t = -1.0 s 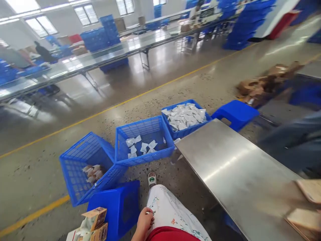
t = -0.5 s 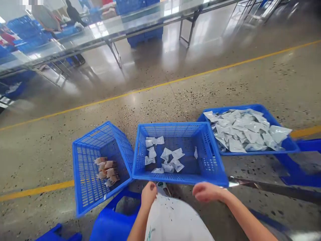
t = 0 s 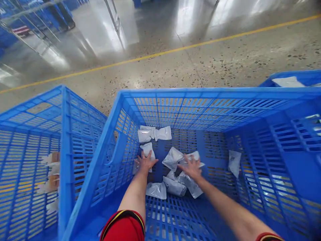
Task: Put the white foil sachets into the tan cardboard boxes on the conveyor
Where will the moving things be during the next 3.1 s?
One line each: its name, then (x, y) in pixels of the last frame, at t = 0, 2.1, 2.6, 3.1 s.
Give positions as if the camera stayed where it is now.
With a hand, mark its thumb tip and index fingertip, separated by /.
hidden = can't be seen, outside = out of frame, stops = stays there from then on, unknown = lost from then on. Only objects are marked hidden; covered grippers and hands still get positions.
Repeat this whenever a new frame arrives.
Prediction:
bunch of white foil sachets: (146, 154) (181, 170) (156, 164) (147, 135)
bunch of white foil sachets: (192, 161) (226, 175) (218, 164) (163, 135)
left hand: (159, 161)/(152, 152) (191, 180)/(189, 170) (162, 168)/(162, 162) (153, 137)/(147, 133)
right hand: (179, 166)/(185, 156) (221, 166)/(222, 163) (212, 159)/(218, 154) (163, 129)/(172, 126)

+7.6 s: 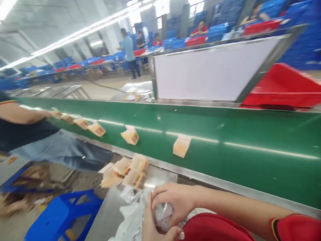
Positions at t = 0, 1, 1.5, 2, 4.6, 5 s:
white foil sachet: (163, 216) (200, 143) hidden hidden hidden hidden
white foil sachet: hidden hidden hidden hidden (148, 191) (156, 203)
left hand: (164, 214)/(153, 197) (206, 156)/(195, 145) (165, 197)/(157, 195) (157, 199)/(157, 198) (145, 196)/(147, 200) (148, 192)/(149, 200)
right hand: (170, 230)/(152, 215) (209, 160)/(203, 159) unknown

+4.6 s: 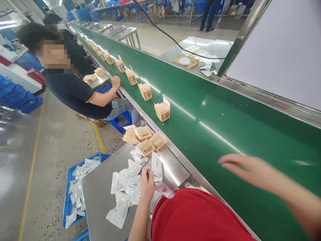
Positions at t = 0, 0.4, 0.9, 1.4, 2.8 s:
white foil sachet: (156, 167) (159, 185) (178, 107) hidden hidden
white foil sachet: hidden hidden hidden (157, 182) (180, 168)
left hand: (152, 170)/(152, 173) (156, 173)/(154, 179) (154, 177)/(154, 171) (154, 178)/(157, 176) (172, 159)/(169, 157)
right hand: (210, 170)/(204, 166) (158, 182)/(151, 175) (181, 109)/(181, 107) (174, 129)/(173, 126) (221, 177)/(212, 159)

